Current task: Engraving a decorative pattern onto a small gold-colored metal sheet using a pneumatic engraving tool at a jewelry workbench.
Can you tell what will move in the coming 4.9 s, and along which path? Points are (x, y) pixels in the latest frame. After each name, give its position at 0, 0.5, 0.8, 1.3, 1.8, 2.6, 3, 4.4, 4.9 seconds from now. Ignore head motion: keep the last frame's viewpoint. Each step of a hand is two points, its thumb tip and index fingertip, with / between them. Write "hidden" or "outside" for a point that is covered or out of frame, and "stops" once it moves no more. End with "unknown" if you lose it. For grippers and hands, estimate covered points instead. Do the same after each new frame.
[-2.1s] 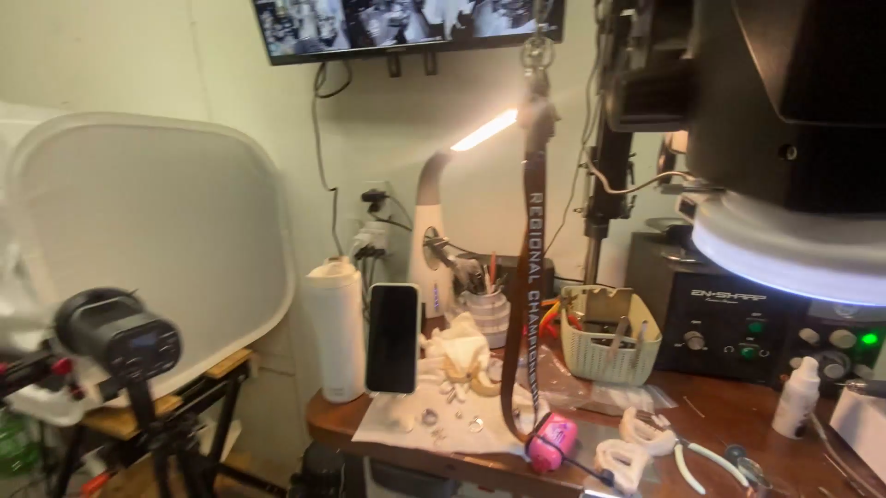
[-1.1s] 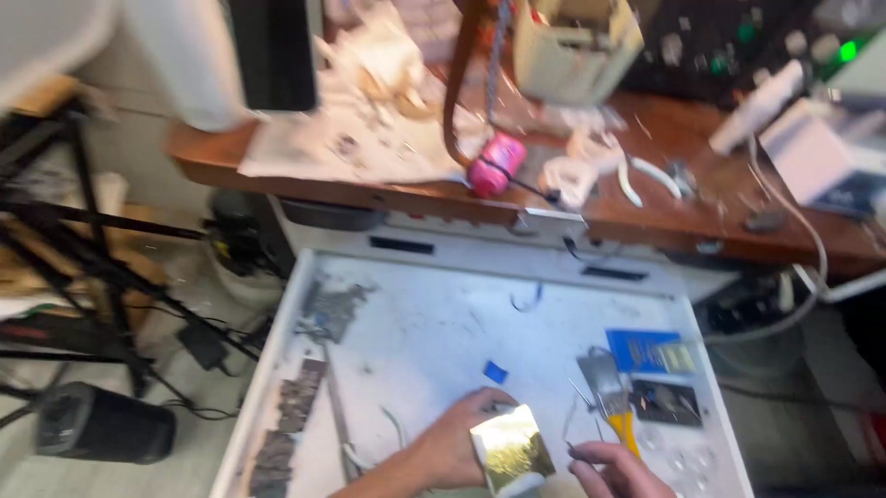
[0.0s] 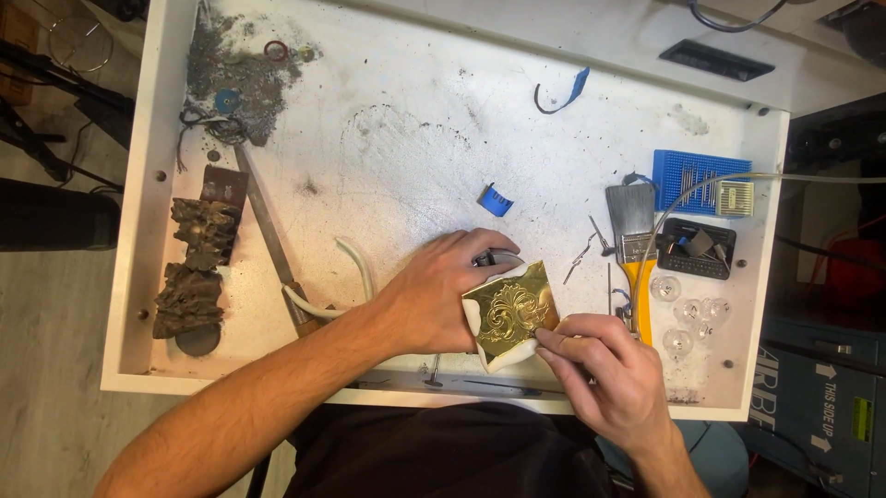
pneumatic engraving tool with air hose: (581, 364) (582, 369) (582, 366) (581, 366) (581, 365) (562, 367) (747, 479) (578, 368) (578, 366)
right hand: (543, 352)/(549, 337) (545, 360)/(549, 343) (548, 360)/(550, 344) (548, 358)/(551, 343) (546, 356)/(551, 344) (534, 358)/(542, 344) (705, 449)/(712, 420) (542, 350)/(543, 340) (544, 348)/(543, 339)

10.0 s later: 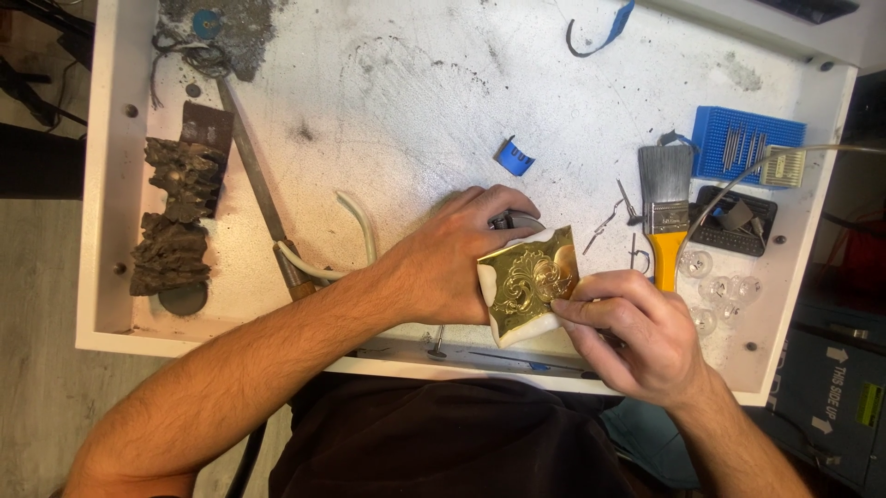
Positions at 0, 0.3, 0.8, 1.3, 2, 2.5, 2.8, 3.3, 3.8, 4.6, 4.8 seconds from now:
pneumatic engraving tool with air hose: (601, 331) (612, 345) (663, 429) (739, 420) (749, 434) (749, 414) (687, 373) (628, 357) (672, 379) (665, 384) (662, 387)
right hand: (567, 315)/(566, 307) (574, 331)/(581, 321) (614, 414)/(638, 399) (730, 438)/(735, 410) (793, 428)/(752, 400) (771, 395)/(740, 378) (681, 357)/(672, 334) (605, 355)/(603, 333) (683, 344)/(654, 334) (674, 347)/(650, 338) (669, 351)/(644, 339)

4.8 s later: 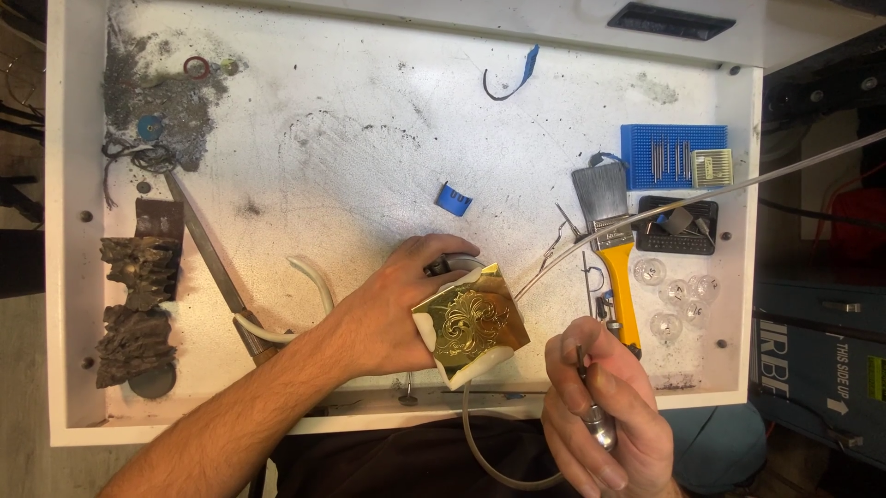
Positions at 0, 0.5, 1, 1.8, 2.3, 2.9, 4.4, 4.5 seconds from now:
gold engraved metal sheet mounted on ball vise: (469, 324) (470, 322) (471, 321) (467, 308) (476, 292) (479, 284) stops
pneumatic engraving tool with air hose: (592, 408) (592, 399) (564, 386) (569, 341) (578, 308) (576, 296) (557, 299) (557, 299)
left hand: (482, 340)/(489, 290) (483, 341)/(486, 287) (482, 348)/(488, 287) (485, 348)/(475, 275) (524, 338)/(483, 258) (532, 335)/(482, 263) (521, 342)/(482, 260) (522, 343)/(483, 260)
right hand: (595, 371)/(572, 363) (594, 362)/(571, 344) (530, 377)/(528, 341) (526, 330)/(524, 317) (540, 309)/(532, 299) (543, 298)/(532, 287) (566, 285)/(536, 284) (567, 285)/(536, 284)

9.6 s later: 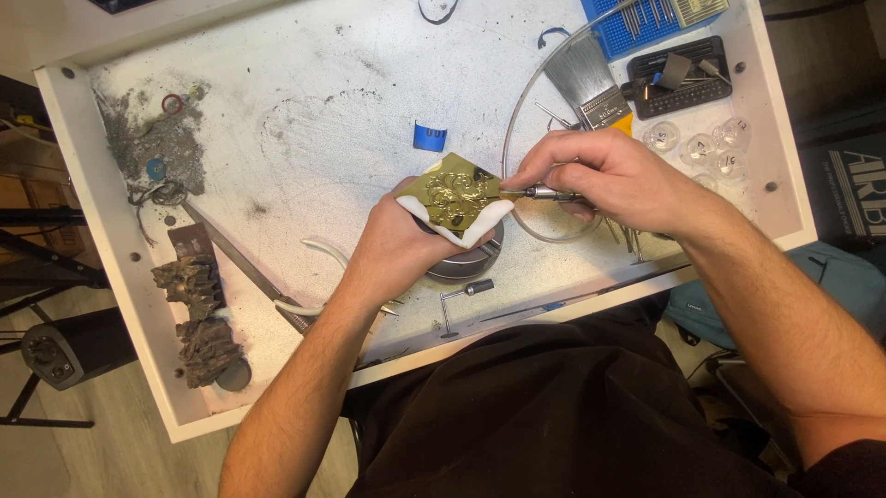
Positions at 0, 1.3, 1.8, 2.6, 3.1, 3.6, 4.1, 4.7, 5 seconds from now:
gold engraved metal sheet mounted on ball vise: (454, 195) (454, 196) (456, 196) (463, 220) (467, 233) stops
pneumatic engraving tool with air hose: (545, 192) (557, 182) (561, 183) (545, 230) (545, 249) (546, 246) (547, 239) stops
left hand: (512, 231)/(463, 181) (512, 233)/(461, 181) (505, 236)/(458, 181) (483, 260)/(470, 192) (484, 263)/(480, 198) (483, 260)/(482, 200) (488, 255)/(479, 205) stops
right hand: (546, 176)/(511, 186) (517, 200)/(508, 189) (515, 196)/(509, 187) (510, 231)/(502, 216) (511, 247)/(506, 235) stops

